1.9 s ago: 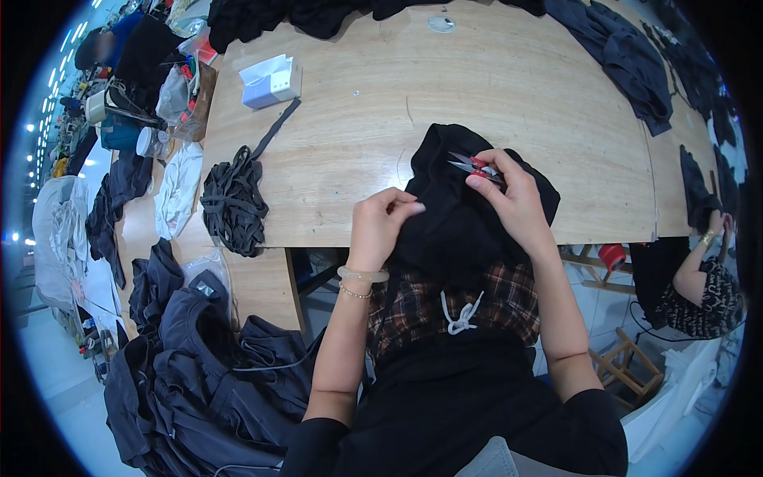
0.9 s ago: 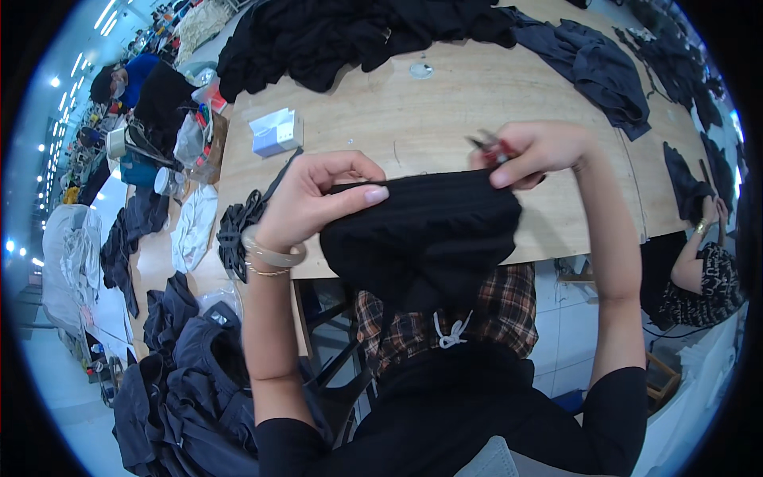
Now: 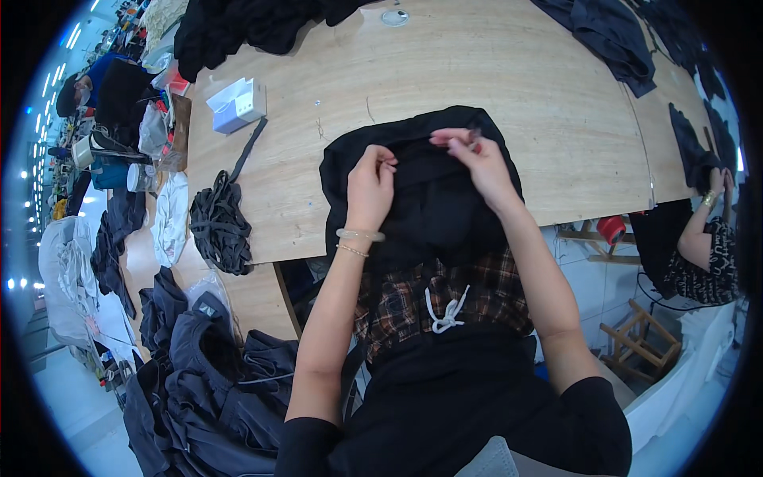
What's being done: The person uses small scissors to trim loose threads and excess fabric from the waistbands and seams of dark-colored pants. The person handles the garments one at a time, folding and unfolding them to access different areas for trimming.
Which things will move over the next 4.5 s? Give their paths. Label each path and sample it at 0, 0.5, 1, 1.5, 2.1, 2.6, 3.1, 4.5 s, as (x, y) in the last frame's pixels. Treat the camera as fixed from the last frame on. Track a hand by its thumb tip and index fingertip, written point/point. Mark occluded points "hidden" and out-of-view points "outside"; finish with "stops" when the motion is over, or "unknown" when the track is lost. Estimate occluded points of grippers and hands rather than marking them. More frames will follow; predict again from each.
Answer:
small red-handled thread snips: (473, 140) (489, 139) (486, 138) (488, 136) (487, 134) (454, 153) (459, 149) (450, 164)
left hand: (389, 170)/(396, 161) (426, 167)/(420, 162) (410, 161)/(402, 161) (420, 172)/(410, 158) (412, 174)/(408, 168) (401, 157)/(400, 158) (393, 152)/(394, 157) (411, 169)/(407, 166)
right hand: (451, 145)/(436, 140) (463, 142)/(445, 138) (460, 142)/(444, 138) (461, 141)/(446, 138) (464, 138)/(455, 140) (446, 157)/(465, 155) (455, 149)/(462, 154) (447, 170)/(455, 161)

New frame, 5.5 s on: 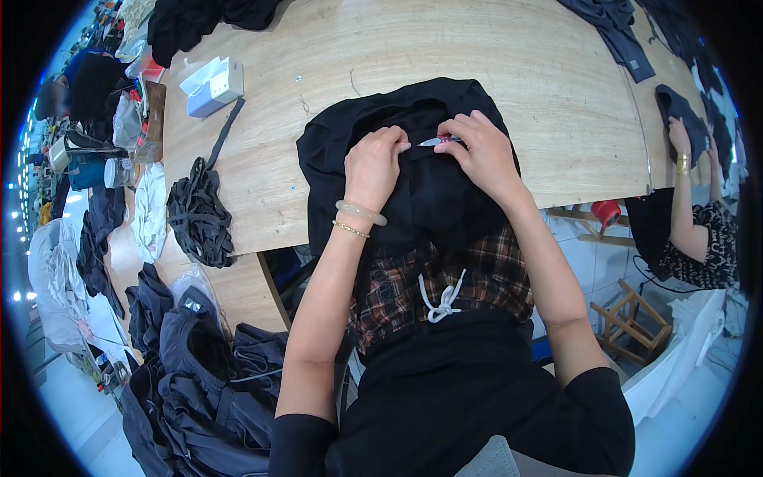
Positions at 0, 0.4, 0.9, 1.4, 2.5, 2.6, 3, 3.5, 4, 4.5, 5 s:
small red-handled thread snips: (444, 141) (432, 145) (443, 139) (443, 144) (428, 142) (432, 141) (444, 134) (447, 133) (444, 139) (428, 146) (429, 147)

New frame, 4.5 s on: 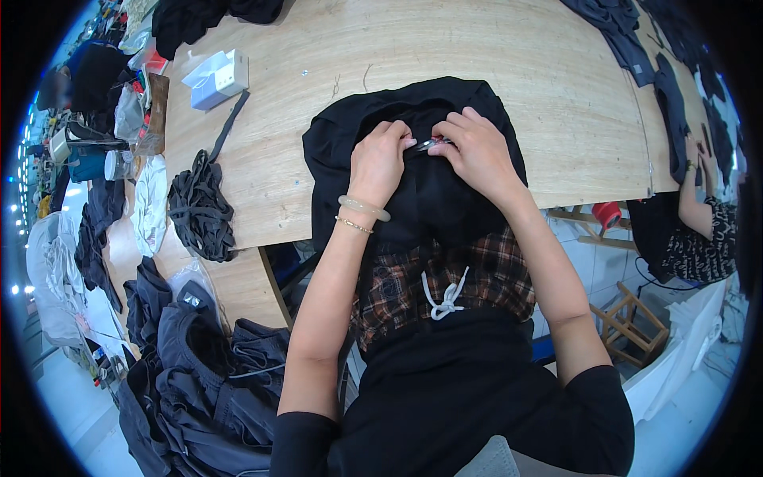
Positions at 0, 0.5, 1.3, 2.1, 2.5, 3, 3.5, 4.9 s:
left hand: (409, 139)/(404, 137) (407, 139)/(402, 136) (404, 138)/(401, 134) (405, 146)/(400, 142) (398, 135)/(394, 134) (395, 132)/(391, 135) (393, 128)/(388, 134) (401, 129)/(395, 135)

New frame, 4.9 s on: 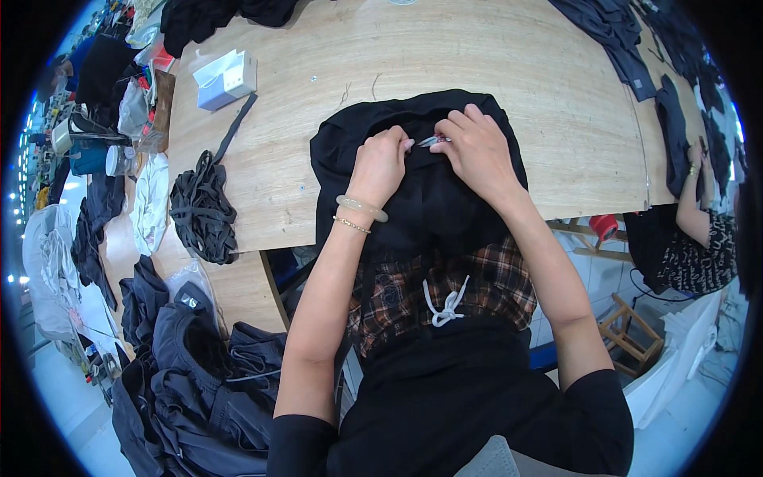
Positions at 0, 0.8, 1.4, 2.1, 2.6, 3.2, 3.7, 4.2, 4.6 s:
small red-handled thread snips: (435, 141) (454, 140) (445, 142) (429, 145) (428, 143) (428, 143) (446, 143) (433, 142) (432, 144)

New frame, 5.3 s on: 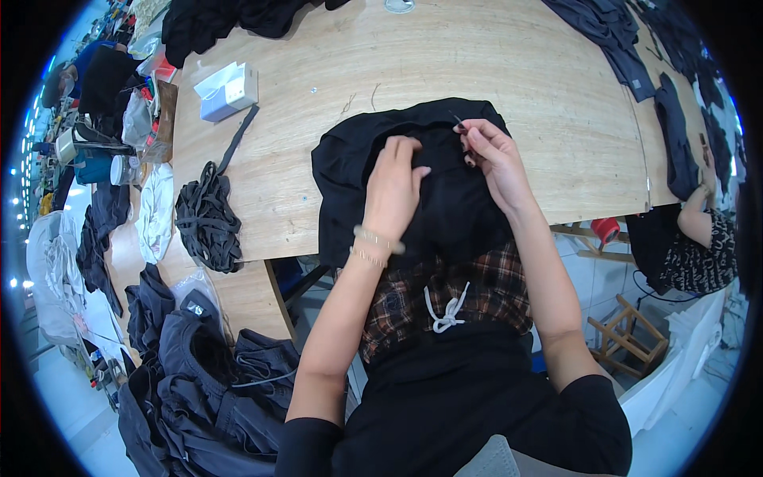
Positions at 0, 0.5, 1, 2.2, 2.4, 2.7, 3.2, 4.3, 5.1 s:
small red-handled thread snips: (463, 128) (458, 131) (454, 132) (442, 156) (438, 157) (447, 142) (490, 116) (478, 151) (553, 130)
left hand: (429, 169)/(419, 161) (406, 146)/(404, 148) (403, 152)/(403, 151) (409, 162)/(407, 156) (409, 162)/(408, 156) (408, 165)/(406, 160) (452, 221)/(454, 191) (377, 178)/(352, 183) (320, 163)/(336, 169)
right hand: (470, 129)/(460, 129) (464, 134)/(455, 134) (460, 136)/(453, 136) (440, 161)/(450, 153) (437, 162)/(445, 153) (443, 151)/(454, 139) (492, 118)/(485, 123) (475, 140)/(491, 131) (525, 125)/(519, 130)

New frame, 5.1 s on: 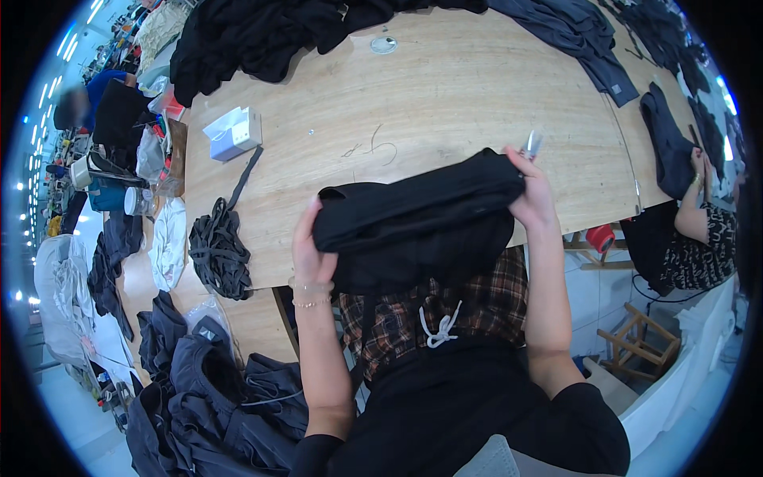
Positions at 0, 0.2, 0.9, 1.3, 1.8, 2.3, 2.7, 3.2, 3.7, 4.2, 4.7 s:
small red-handled thread snips: (529, 149) (490, 157) (467, 171) (452, 183) (450, 185) (446, 184) (452, 179) (440, 183) (434, 188) (426, 188) (425, 189)
left hand: (317, 199)/(332, 204) (346, 193)/(344, 212) (424, 176)/(427, 162) (422, 176)/(427, 164) (420, 176)/(425, 164) (421, 176)/(424, 165) (397, 181)/(404, 161) (400, 192)/(409, 166) (401, 188)/(404, 160) stops
right hand: (503, 147)/(498, 153) (473, 158)/(477, 173) (462, 174)/(474, 171) (447, 191)/(460, 180) (444, 194)/(457, 181) (442, 192)/(454, 180) (445, 187)/(458, 176) (436, 193)/(447, 179) (431, 196)/(442, 182) (425, 199)/(437, 184) (423, 198)/(434, 184)

